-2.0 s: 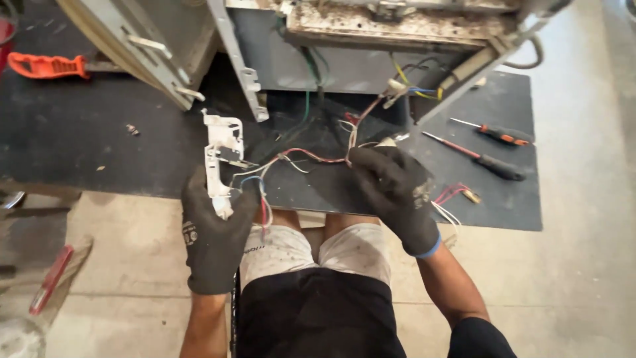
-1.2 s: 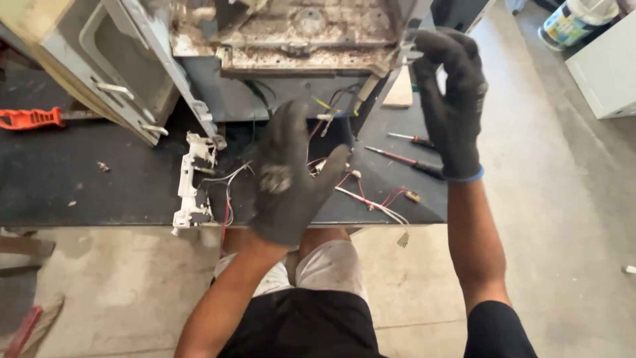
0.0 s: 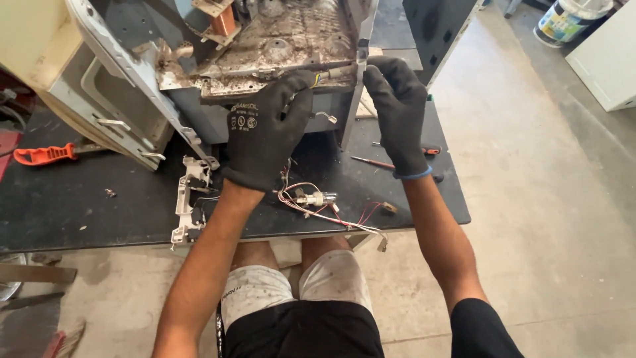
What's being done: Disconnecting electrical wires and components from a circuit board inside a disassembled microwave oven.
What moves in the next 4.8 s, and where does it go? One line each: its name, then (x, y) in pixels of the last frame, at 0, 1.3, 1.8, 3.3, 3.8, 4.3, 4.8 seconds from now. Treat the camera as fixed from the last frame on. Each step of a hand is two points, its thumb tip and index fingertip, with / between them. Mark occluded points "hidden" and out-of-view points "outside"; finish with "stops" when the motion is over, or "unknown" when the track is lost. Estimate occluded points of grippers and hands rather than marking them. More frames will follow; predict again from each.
disassembled microwave oven: (248, 62) (248, 62) (248, 62) (243, 57) (268, 48) (279, 40) (264, 44)
grey power cord: (350, 71) (348, 73) (350, 78) (351, 70) (348, 77) (345, 86) (343, 90)
left hand: (305, 91)/(310, 81) (301, 87)/(309, 69) (329, 95)/(323, 92) (312, 90)/(304, 63) (326, 95)/(312, 76) (323, 83)/(329, 73) (315, 99)/(295, 65)
right hand: (370, 68)/(366, 68) (386, 65)/(374, 57) (374, 54)/(373, 63) (374, 74)/(374, 92) (378, 83)/(373, 75) (377, 93)/(378, 95) (387, 91)/(383, 88)

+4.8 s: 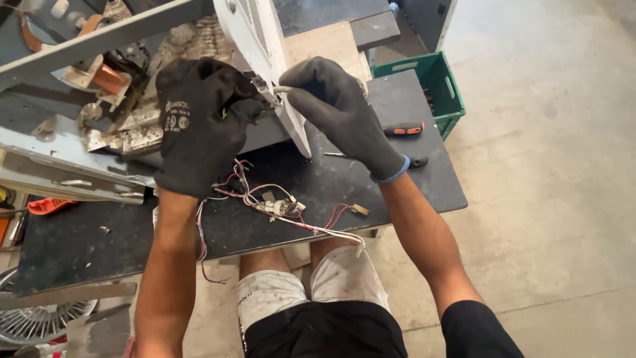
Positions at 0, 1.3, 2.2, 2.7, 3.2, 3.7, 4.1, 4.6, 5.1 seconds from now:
disassembled microwave oven: (144, 75) (149, 80) (133, 85) (139, 97) (123, 107) (122, 140) (140, 134) (106, 148) (122, 141)
grey power cord: (277, 91) (280, 87) (268, 78) (280, 77) (257, 97) (198, 135) (173, 158) (155, 175) (167, 175)
left hand: (246, 109)/(218, 78) (267, 91)/(250, 89) (216, 52)/(231, 62) (250, 75)/(248, 65) (191, 63)/(168, 94) (114, 97)/(147, 101) (122, 105)/(127, 91) (123, 183)/(118, 177) (141, 152)/(151, 159)
right hand: (289, 93)/(285, 89) (283, 87)/(288, 91) (288, 68)/(283, 73) (302, 70)/(301, 69) (276, 102)/(285, 114) (196, 145)/(223, 149) (167, 164)/(185, 163) (184, 177)/(169, 163) (174, 189)/(171, 184)

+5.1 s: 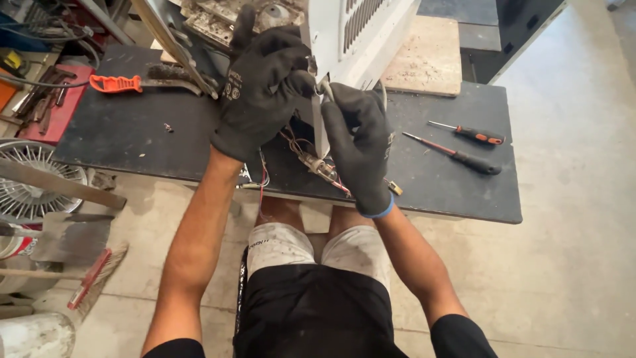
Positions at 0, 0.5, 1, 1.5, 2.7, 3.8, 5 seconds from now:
grey power cord: (326, 89) (335, 91) (337, 92) (339, 80) (319, 79) (325, 79) (332, 77)
left hand: (312, 59)/(312, 70) (307, 64)/(310, 57) (300, 57)/(260, 1) (317, 79)/(316, 64) (296, 73)/(290, 65) (279, 96)/(278, 89) (305, 96)/(295, 89)
right hand: (330, 105)/(331, 99) (350, 119)/(352, 107) (366, 114)/(361, 108) (376, 87)/(365, 72) (341, 86)/(337, 80) (353, 87)/(358, 78) (354, 99)/(348, 95)

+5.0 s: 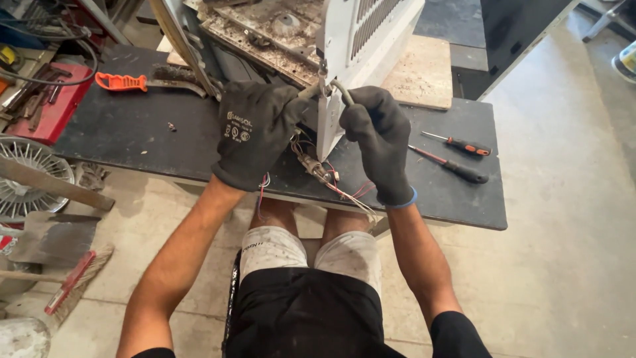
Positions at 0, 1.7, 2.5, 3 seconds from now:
left hand: (308, 102)/(298, 95) (302, 96)/(291, 94) (283, 92)/(261, 102) (298, 90)/(291, 88)
right hand: (354, 106)/(348, 102) (355, 108)/(352, 112) (346, 88)/(353, 103) (353, 93)/(365, 108)

